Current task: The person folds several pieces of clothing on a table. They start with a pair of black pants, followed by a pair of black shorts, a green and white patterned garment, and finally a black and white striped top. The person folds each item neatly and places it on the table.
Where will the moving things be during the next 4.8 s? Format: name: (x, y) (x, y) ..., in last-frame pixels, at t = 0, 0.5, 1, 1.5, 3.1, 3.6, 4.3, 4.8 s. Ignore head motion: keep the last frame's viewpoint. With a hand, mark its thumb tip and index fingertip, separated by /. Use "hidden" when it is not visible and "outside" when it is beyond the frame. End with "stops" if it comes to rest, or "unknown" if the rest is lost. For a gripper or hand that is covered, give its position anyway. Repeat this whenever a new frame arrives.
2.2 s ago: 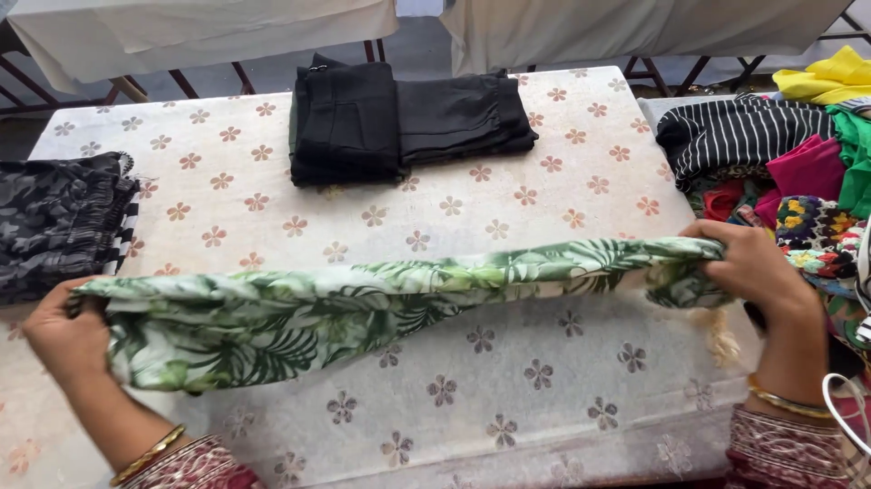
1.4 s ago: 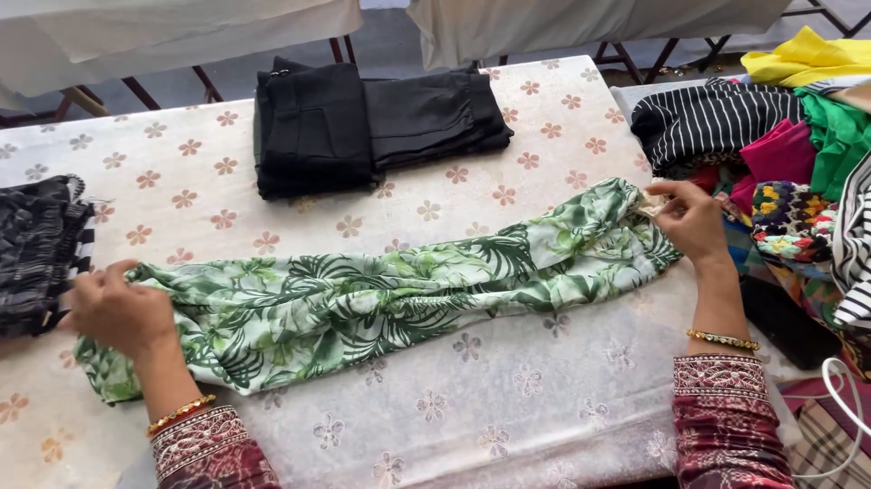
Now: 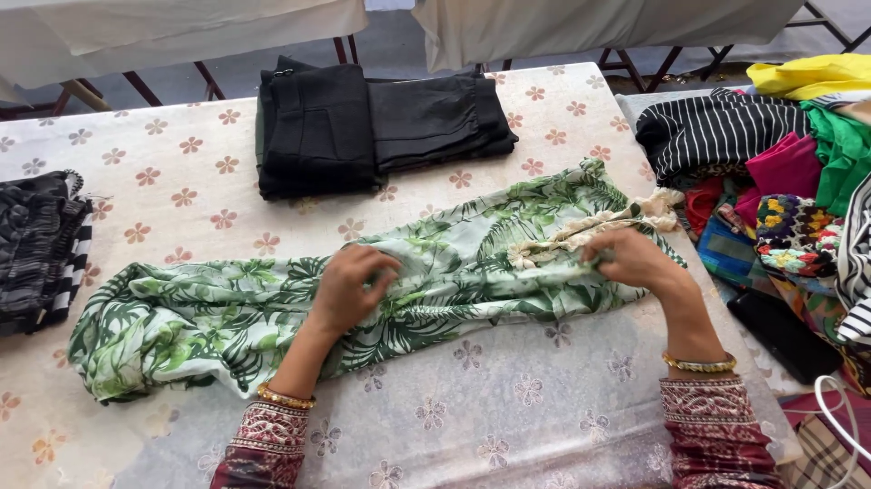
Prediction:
green and white leaf-print garment: (395, 302) (398, 296) (395, 298) (393, 297) (530, 273) (523, 267) (423, 311) (410, 302)
left hand: (393, 267)/(393, 260) (397, 311)/(395, 299) (387, 322)/(393, 301) (363, 289)/(369, 283) (239, 295)/(245, 244) (218, 318)/(238, 275) (76, 349)/(85, 318) (104, 345)/(76, 320)
right hand: (599, 261)/(579, 255) (622, 289)/(603, 285) (653, 296)/(625, 279) (631, 223)/(623, 219) unknown

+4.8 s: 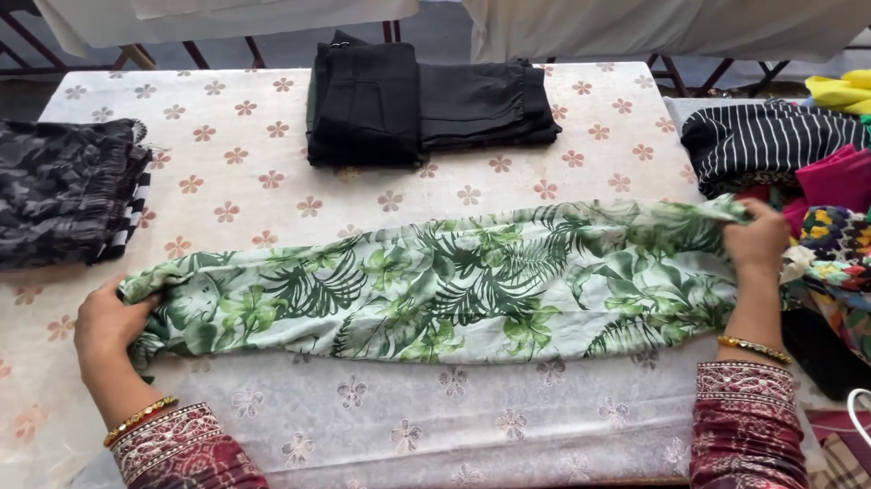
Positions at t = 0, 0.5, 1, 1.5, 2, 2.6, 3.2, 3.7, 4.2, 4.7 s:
green and white leaf-print garment: (442, 288) (442, 259) (430, 217) (437, 265) (424, 254) (423, 262) (424, 259) (423, 261) (378, 264) (362, 264)
left hand: (152, 297)/(128, 271) (109, 219)/(107, 200) (87, 266)/(91, 255) (105, 330)/(117, 306) (352, 274)/(359, 262) (360, 266)/(353, 265) (288, 245)/(266, 219) (285, 247)/(268, 224) stops
right hand: (727, 219)/(734, 208) (776, 180)/(773, 156) (757, 242)/(744, 222) (750, 297)/(718, 266) (700, 271)/(688, 257) (677, 260)/(676, 250) (678, 239)/(710, 215) (673, 255)/(709, 226) (592, 219)/(590, 183) (557, 221)/(590, 185)

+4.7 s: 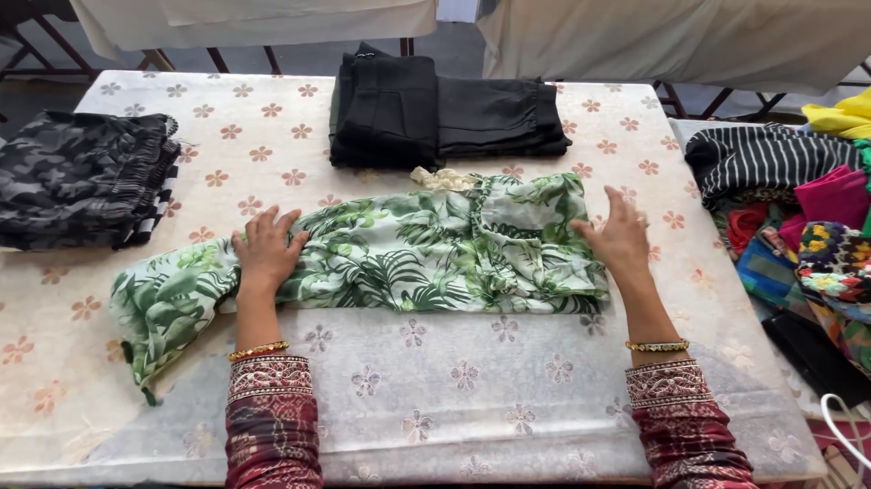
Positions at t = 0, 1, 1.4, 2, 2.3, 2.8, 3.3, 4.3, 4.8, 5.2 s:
green and white leaf-print garment: (381, 255) (544, 264) (567, 260) (564, 254) (551, 255) (535, 257) (529, 246) (538, 252) (551, 258) (555, 257)
left hand: (307, 234)/(297, 212) (367, 274)/(343, 214) (336, 262)/(315, 254) (323, 263)/(296, 278) (307, 225)/(300, 221) (320, 207)/(299, 185) (320, 246)/(313, 211) (332, 217)/(326, 217) (320, 258)/(328, 240) (333, 275)/(336, 245)
right hand: (568, 219)/(601, 186) (733, 244)/(749, 217) (531, 311)/(513, 270) (528, 281)/(520, 272) (443, 305)/(426, 274) (387, 200)/(375, 183) (381, 159)/(385, 160) (386, 234)/(374, 217) (470, 268)/(458, 253) (397, 282)/(378, 245)

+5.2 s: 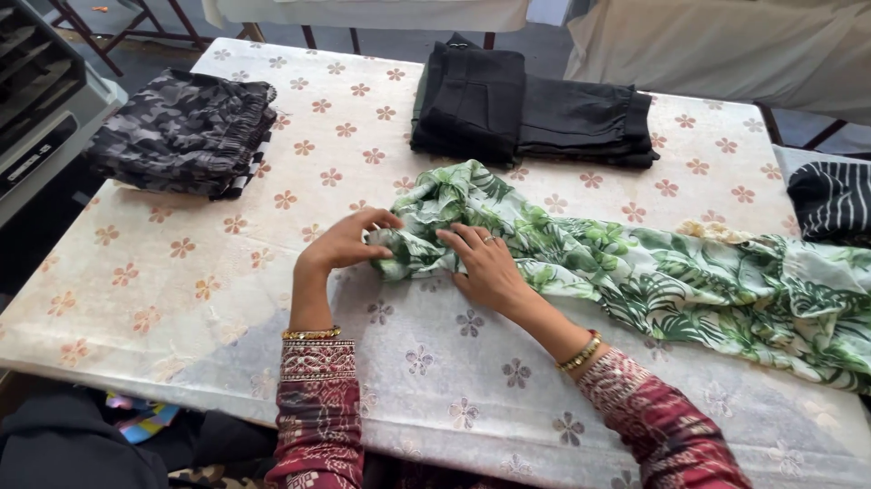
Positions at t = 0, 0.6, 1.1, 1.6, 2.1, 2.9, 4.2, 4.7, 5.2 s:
green and white leaf-print garment: (619, 276) (613, 277) (610, 276) (610, 278) (613, 282) (590, 277) (499, 285) (480, 285) (477, 281)
left hand: (393, 257)/(400, 229) (402, 243)/(390, 235) (370, 261)/(386, 250) (401, 280)/(392, 232) (410, 243)/(410, 212) (350, 218)/(344, 197) (209, 227)/(193, 212) (166, 240)/(162, 226) (162, 234)/(158, 220)
right hand: (452, 275)/(440, 235) (431, 310)/(427, 294) (438, 280)/(431, 269) (472, 220)/(477, 209) (424, 377)/(405, 327) (545, 351)/(538, 289) outside (644, 309)/(644, 269) (683, 276)/(709, 237)

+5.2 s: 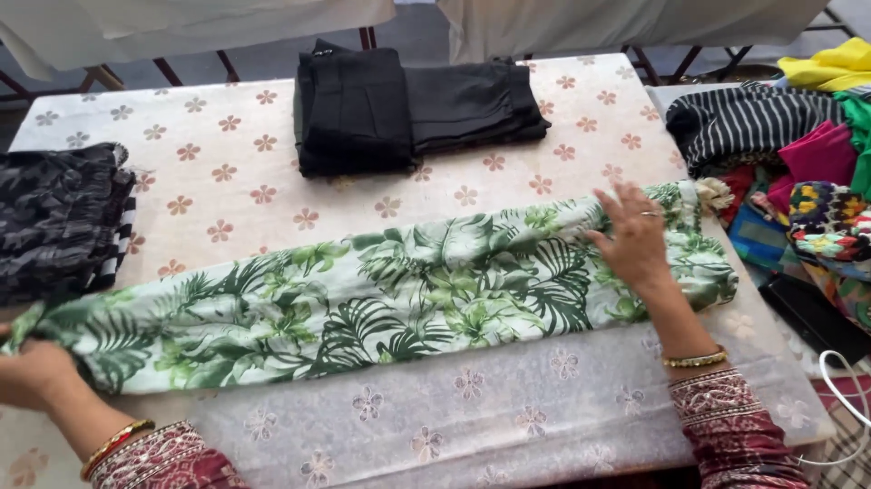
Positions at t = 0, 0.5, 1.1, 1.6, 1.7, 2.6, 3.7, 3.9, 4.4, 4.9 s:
green and white leaf-print garment: (401, 292) (506, 276) (552, 268) (555, 270) (561, 272) (557, 264) (542, 271) (536, 272) (550, 271) (540, 269)
left hand: (31, 344)/(21, 330) (457, 238)/(445, 202) (470, 320)/(480, 255) (453, 347)/(482, 284) (446, 346)/(479, 299) (387, 222)/(392, 225) (473, 268)/(451, 226) (468, 267)/(445, 228) (457, 261)/(433, 227) (454, 262)/(429, 226)
right hand: (585, 233)/(597, 191) (547, 235)/(529, 217) (647, 235)/(653, 187) (686, 224)/(701, 180) (643, 225)/(645, 189) (431, 343)/(417, 323) (685, 270)/(663, 230) (660, 295)/(642, 236) (743, 249)/(727, 240) (657, 299)/(635, 283)

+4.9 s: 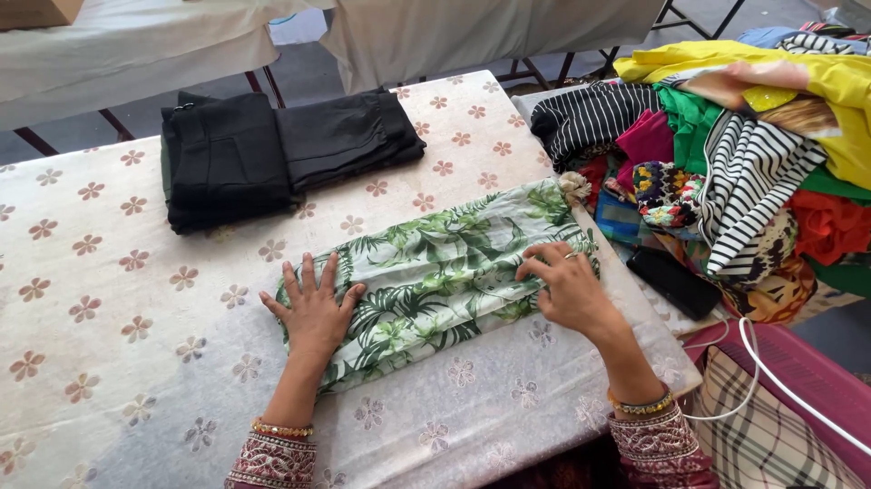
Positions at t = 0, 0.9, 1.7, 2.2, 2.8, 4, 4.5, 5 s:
green and white leaf-print garment: (442, 278) (436, 279) (462, 273) (458, 274) (465, 273) (467, 273) (480, 265) (498, 255)
left hand: (361, 287)/(332, 255) (361, 288)/(332, 256) (316, 279)/(302, 253) (297, 263)/(275, 233) (320, 271)/(279, 231) (318, 265)/(324, 235) (326, 257)/(352, 239) (422, 212)/(416, 196)
right hand: (547, 288)/(525, 277) (436, 297)/(426, 264) (369, 377)/(327, 354) (321, 390)/(302, 372) (325, 372)/(318, 356) (326, 372)/(312, 367) (384, 338)/(387, 335) (495, 288)/(492, 273)

